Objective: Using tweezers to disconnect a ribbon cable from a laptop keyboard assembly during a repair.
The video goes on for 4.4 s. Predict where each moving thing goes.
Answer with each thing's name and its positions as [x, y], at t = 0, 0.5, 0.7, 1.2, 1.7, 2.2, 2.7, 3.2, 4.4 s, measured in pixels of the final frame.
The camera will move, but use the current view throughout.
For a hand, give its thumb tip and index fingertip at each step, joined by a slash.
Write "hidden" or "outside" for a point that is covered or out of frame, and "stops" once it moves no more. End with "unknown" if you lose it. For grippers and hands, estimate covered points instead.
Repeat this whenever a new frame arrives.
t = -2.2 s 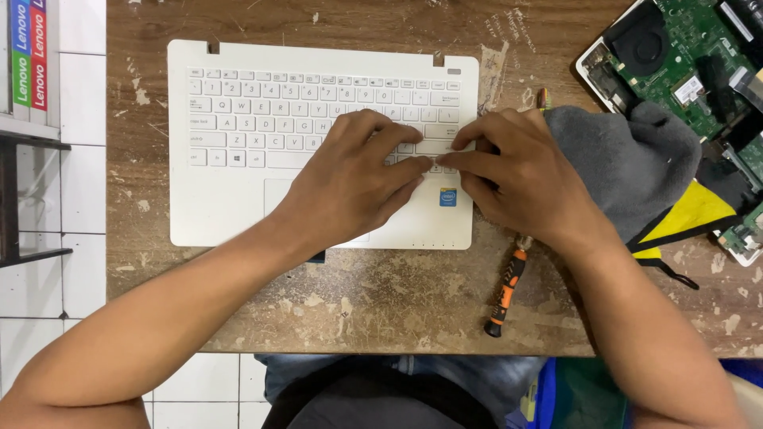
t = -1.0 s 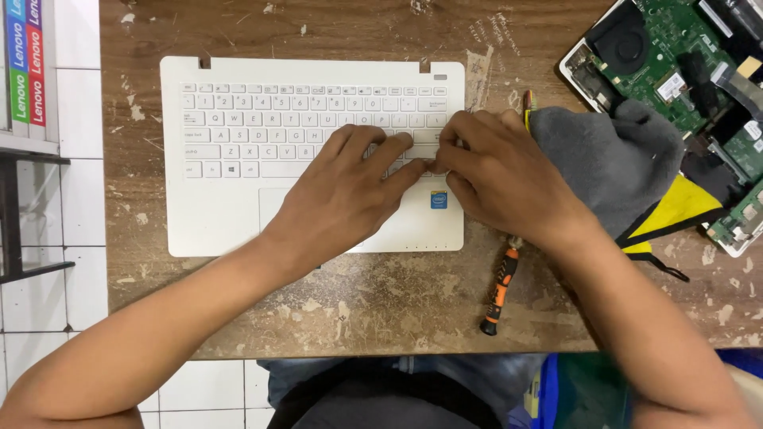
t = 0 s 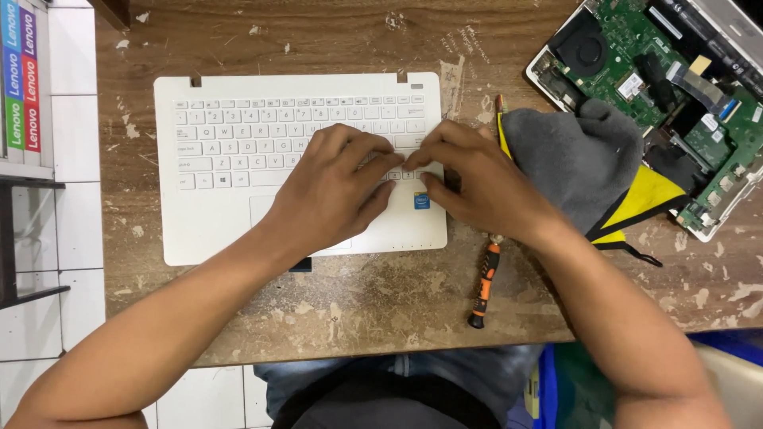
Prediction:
black curved tweezers: hidden hidden [476, 150] [470, 155] [483, 144] [453, 160] stops
left hand: [392, 183]/[399, 159] [404, 182]/[405, 165] [406, 177]/[416, 154] [399, 159]/[401, 151] [374, 136]/[375, 151] [385, 158]/[381, 161] [388, 163]/[386, 159] [402, 158]/[403, 153] [400, 159]/[399, 154]
right hand: [425, 179]/[407, 171] [431, 162]/[425, 148] [447, 146]/[438, 135] [464, 163]/[471, 150] [466, 145]/[472, 139] [438, 162]/[435, 157] [436, 162]/[432, 155] [435, 156]/[431, 151] [438, 155]/[435, 153]

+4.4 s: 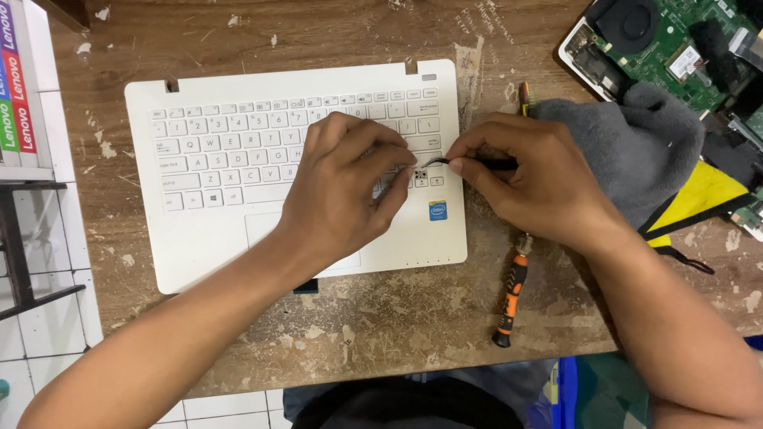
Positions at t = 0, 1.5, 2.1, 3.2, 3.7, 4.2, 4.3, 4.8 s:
left hand: [413, 169]/[413, 162] [417, 180]/[411, 173] [417, 163]/[411, 176] [413, 168]/[411, 187] [420, 178]/[412, 192] stops
right hand: [458, 162]/[454, 159] [450, 169]/[450, 166] [458, 170]/[449, 167] [455, 171]/[457, 183] [461, 171]/[456, 170] stops

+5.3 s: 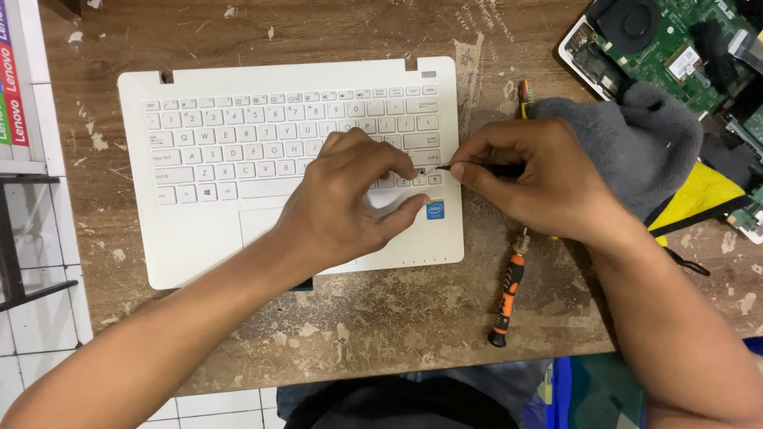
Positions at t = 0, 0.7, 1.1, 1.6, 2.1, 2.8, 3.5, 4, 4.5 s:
black curved tweezers: [482, 168] [479, 171] [479, 166] [480, 170] [477, 170] [465, 169] [464, 173] [471, 156] [468, 162]
left hand: [426, 197]/[411, 180] [415, 182]/[421, 173] [413, 185]/[423, 173] [411, 196]/[405, 158] [410, 192]/[402, 150] [408, 184]/[403, 183] [412, 181]/[406, 181] [406, 175]/[405, 177] [407, 173]/[407, 175]

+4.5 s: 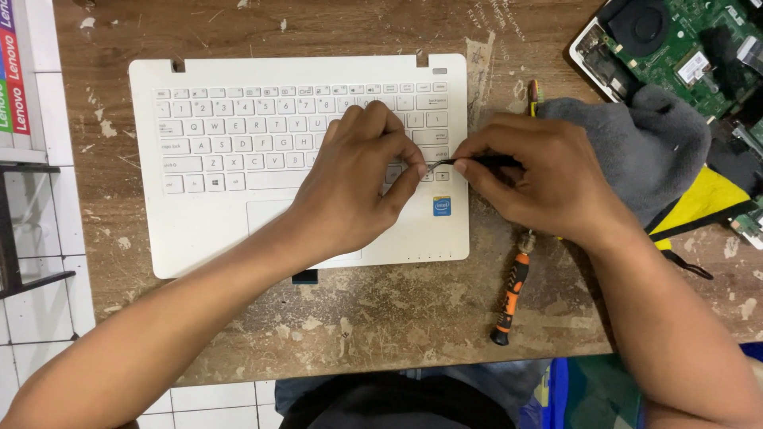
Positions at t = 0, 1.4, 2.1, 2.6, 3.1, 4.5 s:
left hand: [418, 169]/[419, 171] [397, 167]/[408, 172] [396, 169]/[417, 166] [389, 166]/[407, 176] stops

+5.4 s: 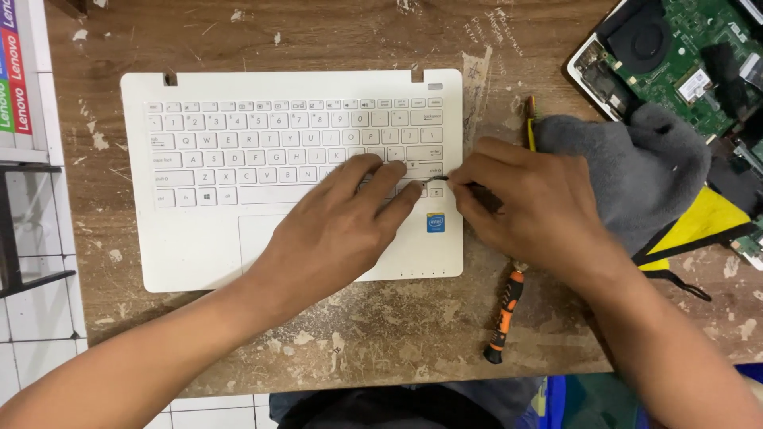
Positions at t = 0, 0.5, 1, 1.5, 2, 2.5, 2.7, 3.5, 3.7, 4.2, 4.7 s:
left hand: [374, 196]/[412, 183] [365, 201]/[415, 181] [372, 201]/[409, 182] [391, 203]/[406, 188] [391, 203]/[402, 191] [390, 201]/[402, 188] [392, 204]/[403, 189] [377, 198]/[410, 183] [368, 202]/[413, 183] [366, 184]/[411, 181] [379, 188]/[405, 174]
right hand: [462, 182]/[460, 189] [467, 174]/[469, 175] [462, 177]/[462, 180] [460, 176]/[463, 181] [455, 176]/[458, 180] [455, 175]/[457, 180] [467, 170]/[466, 175] [463, 179]/[463, 184] stops

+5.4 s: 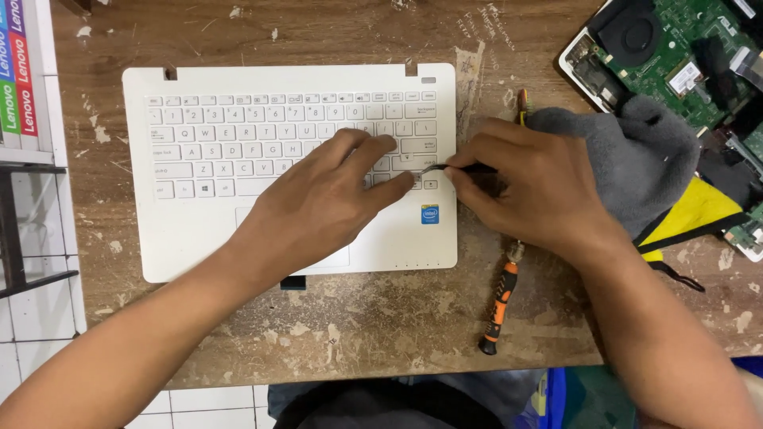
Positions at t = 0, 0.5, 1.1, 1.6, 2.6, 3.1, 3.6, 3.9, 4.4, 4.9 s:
left hand: [359, 180]/[404, 172] [356, 179]/[405, 173] [356, 178]/[406, 172] [363, 186]/[407, 171] [361, 185]/[407, 173] [368, 186]/[405, 174] [368, 186]/[405, 174] [366, 186]/[405, 173] [377, 184]/[408, 168] [377, 184]/[408, 168]

